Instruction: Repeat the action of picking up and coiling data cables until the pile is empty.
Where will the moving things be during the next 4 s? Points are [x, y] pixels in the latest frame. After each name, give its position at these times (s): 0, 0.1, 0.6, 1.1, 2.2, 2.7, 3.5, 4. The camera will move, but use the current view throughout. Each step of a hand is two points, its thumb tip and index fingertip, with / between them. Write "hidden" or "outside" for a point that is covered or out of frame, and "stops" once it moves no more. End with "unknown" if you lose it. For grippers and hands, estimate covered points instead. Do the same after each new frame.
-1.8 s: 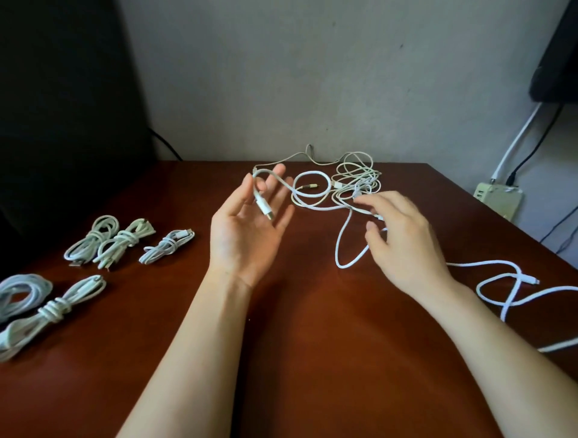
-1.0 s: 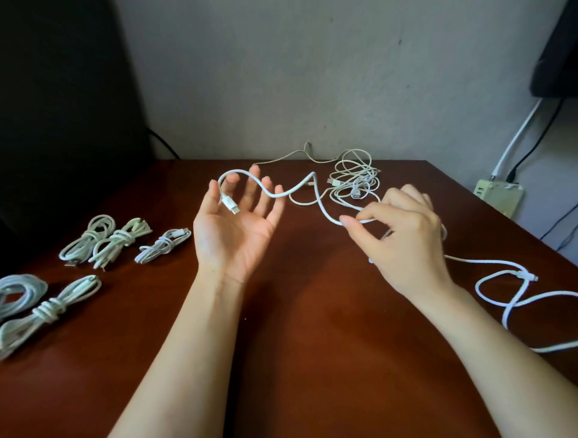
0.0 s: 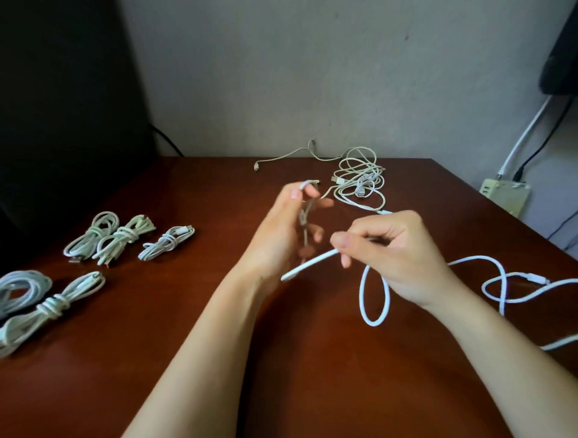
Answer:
thick white charging cable: [316, 260] [316, 251] [344, 206] [343, 212] [351, 222] [338, 206] [306, 242] [312, 254]
left hand: [299, 183]/[319, 193] [304, 189]/[321, 202] [318, 207]/[335, 211] [334, 207]/[376, 230] [353, 225]/[384, 245] [293, 185]/[327, 196] [273, 190]/[307, 196] [274, 188]/[293, 202]
right hand: [331, 237]/[345, 270] [340, 224]/[348, 257] [375, 185]/[378, 222] [376, 187]/[374, 202] [363, 200]/[364, 227] [328, 246]/[334, 195] [330, 282]/[300, 251] [337, 262]/[333, 267]

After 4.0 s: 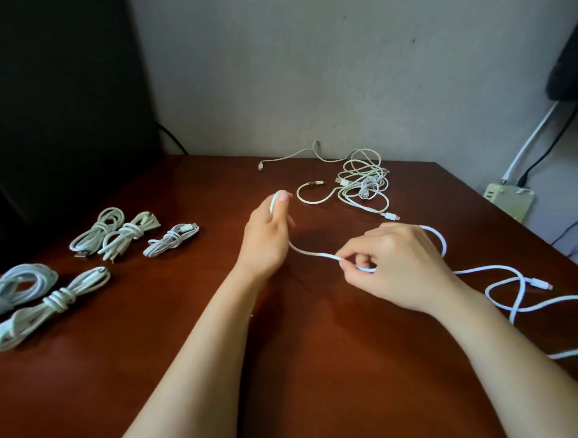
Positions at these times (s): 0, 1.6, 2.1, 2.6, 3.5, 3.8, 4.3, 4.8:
thick white charging cable: [316, 255] [302, 296] [292, 298] [332, 216] [334, 251] [331, 245] [318, 243] [331, 231]
left hand: [279, 188]/[298, 202] [236, 181]/[264, 192] [265, 189]/[288, 206] [335, 203]/[372, 236] [350, 210]/[360, 248] [350, 210]/[361, 238] [355, 219]/[365, 261] [359, 244]/[362, 254]
right hand: [341, 263]/[336, 268] [318, 277]/[329, 272] [305, 278]/[324, 277] [355, 202]/[379, 241] [346, 230]/[340, 221] [344, 224]/[338, 221] [348, 227]/[332, 219] [354, 227]/[336, 223]

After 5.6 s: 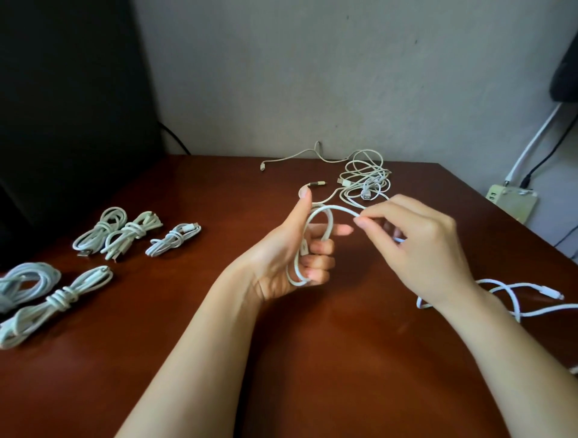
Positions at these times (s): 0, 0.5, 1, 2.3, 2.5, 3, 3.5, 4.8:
thick white charging cable: [323, 210] [337, 221] [285, 201] [253, 228] [253, 227] [248, 223] [266, 193] [328, 225]
left hand: [310, 185]/[350, 235] [339, 209]/[350, 229] [265, 185]/[298, 196] [197, 188]/[228, 203] [194, 189]/[226, 201] [174, 196]/[213, 212] [274, 170]/[278, 197] [357, 227]/[354, 257]
right hand: [362, 215]/[361, 219] [350, 220]/[355, 233] [329, 251]/[332, 219] [322, 278]/[314, 245] [303, 279]/[310, 266] [330, 228]/[329, 238] [294, 272]/[299, 282] [344, 211]/[358, 226]

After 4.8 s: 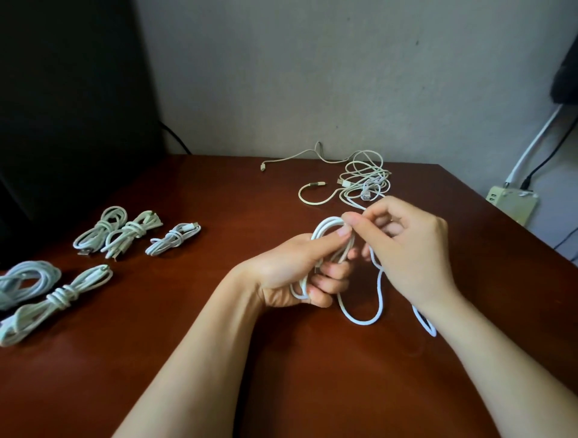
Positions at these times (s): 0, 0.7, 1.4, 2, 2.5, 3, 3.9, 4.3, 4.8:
thick white charging cable: [327, 226] [326, 216] [278, 202] [275, 222] [267, 221] [252, 226] [295, 205] [326, 247] [335, 229]
left hand: [355, 227]/[353, 258] [347, 209]/[345, 239] [256, 182]/[282, 190] [262, 182]/[286, 202] [239, 181]/[267, 197] [218, 191]/[246, 207] [312, 196]/[308, 215] [343, 195]/[353, 259] [337, 273]/[351, 257]
right hand: [343, 212]/[357, 227] [354, 206]/[341, 233] [358, 211]/[362, 236] [350, 214]/[351, 222] [329, 233]/[338, 249] [299, 271]/[312, 268] [347, 223]/[346, 235] [382, 183]/[376, 199] [368, 203]/[356, 214]

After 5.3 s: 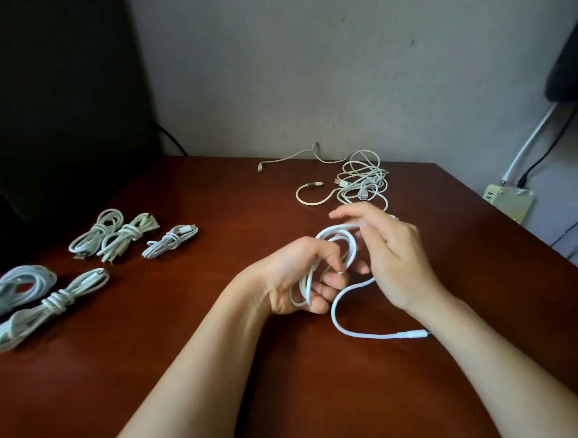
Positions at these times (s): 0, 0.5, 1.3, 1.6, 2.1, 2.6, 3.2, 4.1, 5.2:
thick white charging cable: [338, 235] [342, 267] [320, 259] [344, 262] [353, 275] [348, 276] [350, 244] [347, 249] [351, 256]
left hand: [342, 276]/[365, 279] [333, 287]/[352, 287] [357, 205]/[379, 298] [371, 255]/[378, 267] [331, 273]/[365, 273] [344, 275]/[371, 293] [340, 208]/[373, 267] [336, 206]/[371, 272] [368, 303]/[350, 301]
right hand: [360, 221]/[330, 217] [333, 234]/[328, 252] [326, 254]/[325, 254] [341, 242]/[335, 242] [339, 243]/[335, 242] [334, 246]/[330, 238] [351, 222]/[338, 211] [340, 217]/[337, 227] [344, 238]/[357, 233]

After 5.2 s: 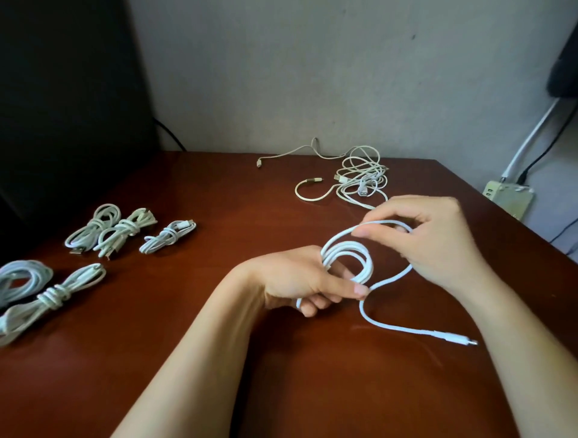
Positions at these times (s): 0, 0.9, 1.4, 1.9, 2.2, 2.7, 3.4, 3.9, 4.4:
thick white charging cable: [350, 251] [304, 205] [301, 206] [325, 220] [335, 223] [332, 233] [338, 247] [346, 259] [348, 259]
left hand: [367, 299]/[349, 297] [333, 217]/[322, 235] [332, 207]/[335, 223] [345, 249]/[327, 247] [349, 259]/[343, 257] [346, 283]/[345, 276] [347, 278]/[353, 286] [354, 299]/[355, 297] [360, 292]/[362, 291]
right hand: [343, 233]/[357, 228] [333, 241]/[335, 262] [330, 243]/[349, 271] [358, 211]/[363, 236] [331, 241]/[341, 240] [336, 251]/[342, 246] [326, 232]/[326, 242] [318, 238]/[333, 246] [330, 227]/[344, 238]

